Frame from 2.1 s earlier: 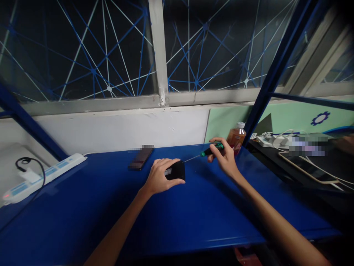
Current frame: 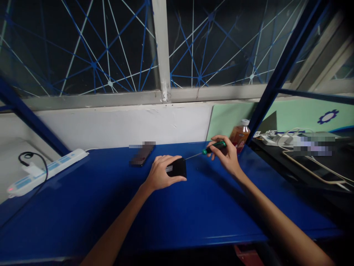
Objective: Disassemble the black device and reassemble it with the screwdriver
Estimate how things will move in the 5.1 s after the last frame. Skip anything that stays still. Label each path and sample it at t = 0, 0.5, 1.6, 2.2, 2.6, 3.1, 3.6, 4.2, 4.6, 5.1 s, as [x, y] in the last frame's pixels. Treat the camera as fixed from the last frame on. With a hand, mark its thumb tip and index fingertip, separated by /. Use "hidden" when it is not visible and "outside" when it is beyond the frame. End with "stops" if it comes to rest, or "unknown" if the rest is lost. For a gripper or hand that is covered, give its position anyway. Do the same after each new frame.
black rectangular device: [174, 169] [174, 169] [174, 169] [174, 169] [173, 168] [174, 169] [175, 172] [173, 175] [172, 175] [169, 175]
left hand: [186, 180]/[183, 158] [186, 180]/[182, 159] [186, 179]/[182, 158] [186, 180]/[182, 158] [186, 178]/[182, 157] [186, 180]/[183, 159] [188, 183]/[185, 159] [187, 187]/[186, 164] [188, 187]/[187, 166] [189, 177]/[188, 172]

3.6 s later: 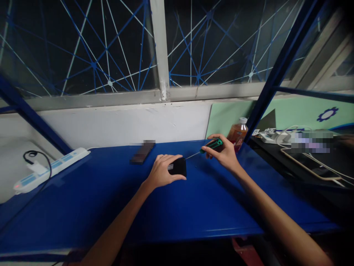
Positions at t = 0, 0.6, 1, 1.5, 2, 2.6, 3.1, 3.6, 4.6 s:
left hand: [187, 179]/[184, 157] [186, 183]/[185, 161] [186, 183]/[185, 163] [188, 173]/[187, 169] [187, 171]/[187, 172] [190, 181]/[190, 163] [184, 172]/[183, 154] stops
right hand: [204, 148]/[209, 139] [209, 146]/[212, 142] [206, 147]/[208, 144] [206, 145]/[209, 140] [204, 147]/[208, 142] [204, 148]/[208, 142] [210, 142]/[214, 139] [210, 143]/[214, 141] [212, 145]/[212, 140]

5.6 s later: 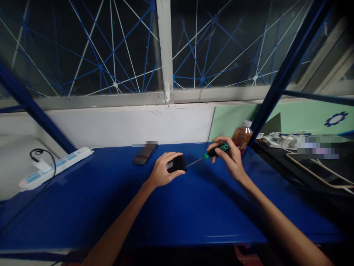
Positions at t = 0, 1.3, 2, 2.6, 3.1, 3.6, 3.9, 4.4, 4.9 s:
green and black screwdriver: [210, 154] [210, 153] [209, 152] [209, 152] [209, 152] [210, 154] [210, 151] [208, 150] [213, 147]
right hand: [215, 148]/[215, 142] [213, 150]/[214, 141] [211, 153]/[212, 142] [209, 154]/[213, 144] [208, 156]/[213, 144] [207, 154]/[212, 142] [209, 153]/[213, 141] [207, 153]/[214, 142] [212, 145]/[222, 141]

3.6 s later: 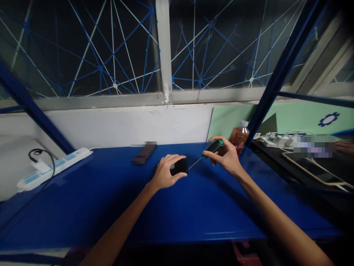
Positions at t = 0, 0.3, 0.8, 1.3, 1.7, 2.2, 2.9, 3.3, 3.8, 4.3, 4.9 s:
black rectangular device: [175, 167] [175, 166] [172, 162] [173, 164] [175, 164] [173, 169] [169, 174] stops
green and black screwdriver: [207, 153] [208, 150] [206, 149] [210, 146] [208, 147] [207, 160] [207, 169] stops
left hand: [188, 174]/[187, 158] [186, 171]/[185, 156] [183, 167]/[181, 152] [184, 170]/[182, 151] [185, 171]/[183, 152] [184, 178]/[186, 159] [184, 185]/[189, 165] [184, 185]/[189, 165] [185, 186]/[189, 164] stops
right hand: [205, 153]/[210, 141] [207, 151]/[211, 140] [205, 151]/[211, 141] [210, 144]/[219, 140] [207, 146]/[215, 141] [207, 158]/[208, 160] [203, 166]/[210, 175] [202, 175]/[207, 170] stops

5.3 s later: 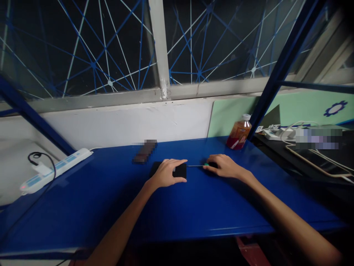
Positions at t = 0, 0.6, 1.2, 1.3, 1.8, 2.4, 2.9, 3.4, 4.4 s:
green and black screwdriver: [209, 166] [208, 166] [208, 165] [208, 166] [209, 163] [209, 163] [209, 164] [216, 157] [209, 169]
left hand: [188, 181]/[188, 161] [187, 181]/[188, 161] [187, 180]/[188, 161] [186, 180]/[188, 161] [192, 183]/[191, 167] [195, 182]/[192, 167] [194, 181]/[192, 167] [191, 181]/[194, 163] [180, 177]/[184, 165]
right hand: [204, 167]/[208, 167] [203, 168]/[209, 166] [202, 168]/[208, 165] [202, 170]/[207, 165] [203, 166]/[209, 164] [203, 168]/[210, 164] [203, 168]/[210, 165] [209, 160]/[217, 159] [203, 171]/[215, 174]

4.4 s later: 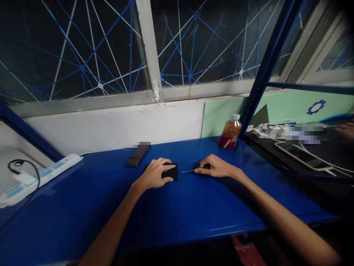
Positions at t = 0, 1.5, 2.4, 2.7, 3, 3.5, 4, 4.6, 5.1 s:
right hand: [196, 171]/[208, 174] [194, 174]/[206, 177] [194, 174]/[206, 177] [194, 174]/[206, 177] [197, 176]/[204, 177] [197, 179]/[205, 178] [198, 180]/[203, 174] [199, 181]/[202, 174] [198, 175]/[201, 172]

